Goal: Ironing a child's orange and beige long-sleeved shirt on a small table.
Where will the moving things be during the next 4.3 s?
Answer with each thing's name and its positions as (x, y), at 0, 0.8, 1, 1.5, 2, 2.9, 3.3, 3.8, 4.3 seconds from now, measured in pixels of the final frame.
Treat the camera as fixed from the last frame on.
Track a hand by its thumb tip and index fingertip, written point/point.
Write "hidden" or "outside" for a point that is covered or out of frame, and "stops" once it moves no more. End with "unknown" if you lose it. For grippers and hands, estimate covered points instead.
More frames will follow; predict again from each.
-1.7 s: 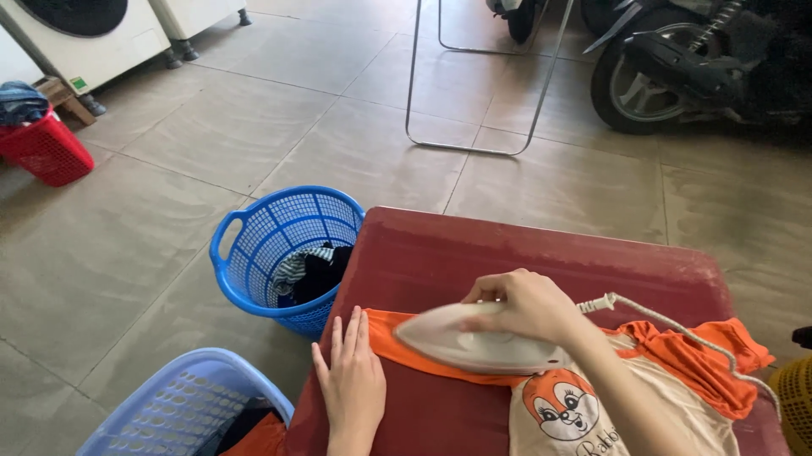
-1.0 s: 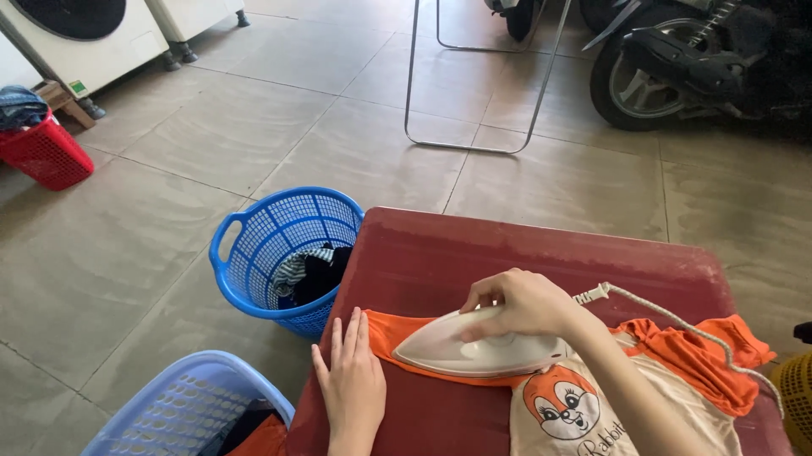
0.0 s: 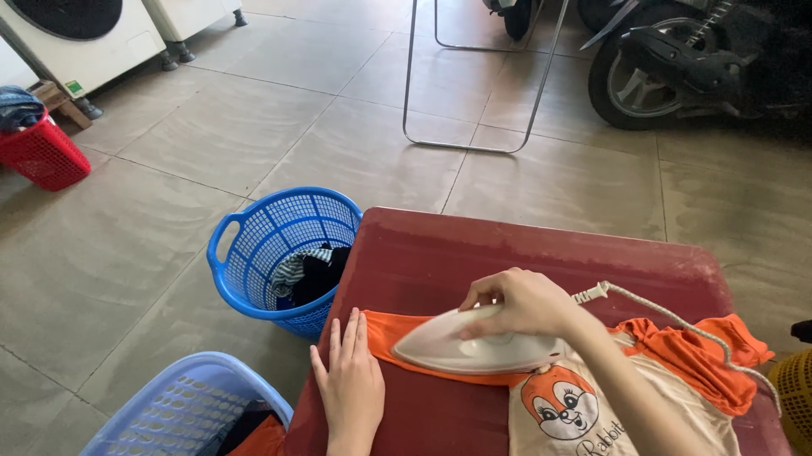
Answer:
white corded clothes iron: (480, 343) (475, 342) (481, 349) (479, 335) (486, 348) (676, 204) (737, 228) outside outside
orange and beige child's shirt: (614, 403) (614, 403) (614, 403) (614, 403) (614, 403) (614, 403) (614, 403) (612, 396) (570, 362)
left hand: (367, 355)/(361, 315) (367, 355)/(362, 315) (366, 355)/(362, 315) (367, 355)/(362, 314) (366, 356)/(362, 315) (361, 355)/(361, 317) (363, 350)/(362, 315) (416, 327)/(406, 330) (514, 302)/(508, 324)
right hand: (460, 335)/(466, 318) (463, 342)/(467, 324) (465, 350)/(469, 329) (458, 331)/(463, 314) (455, 334)/(461, 319) (728, 219)/(723, 233) (730, 255)/(706, 263) (598, 320)/(577, 307) (566, 286)/(560, 296)

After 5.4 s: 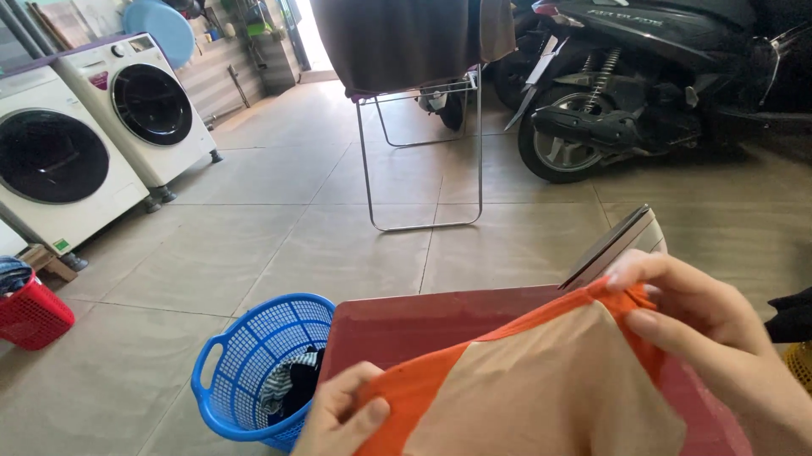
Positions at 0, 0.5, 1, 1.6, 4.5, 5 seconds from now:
orange and beige child's shirt: (539, 399) (516, 393) (584, 416) (638, 449) (500, 423) (499, 421)
left hand: (392, 397)/(398, 394) (375, 405)/(349, 414) outside/(445, 446) (349, 403)/(374, 414) unknown
right hand: (629, 314)/(611, 298) (653, 308)/(629, 302) (669, 291)/(632, 294) (740, 382)/(723, 383) outside outside

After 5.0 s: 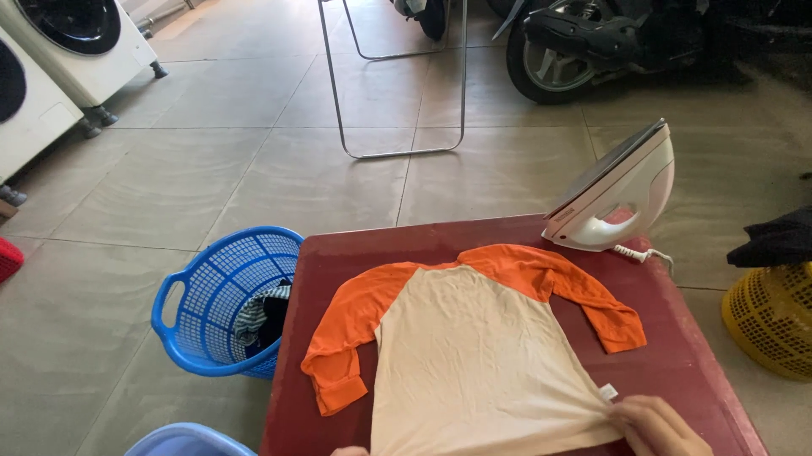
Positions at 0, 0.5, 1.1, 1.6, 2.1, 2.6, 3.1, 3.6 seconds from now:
right hand: (617, 413)/(608, 418) (571, 389)/(558, 381) (519, 391)/(512, 379) (515, 414)/(507, 365) (607, 336)/(623, 306) (673, 299)/(674, 278) (498, 306)/(471, 287) (478, 313)/(487, 273)

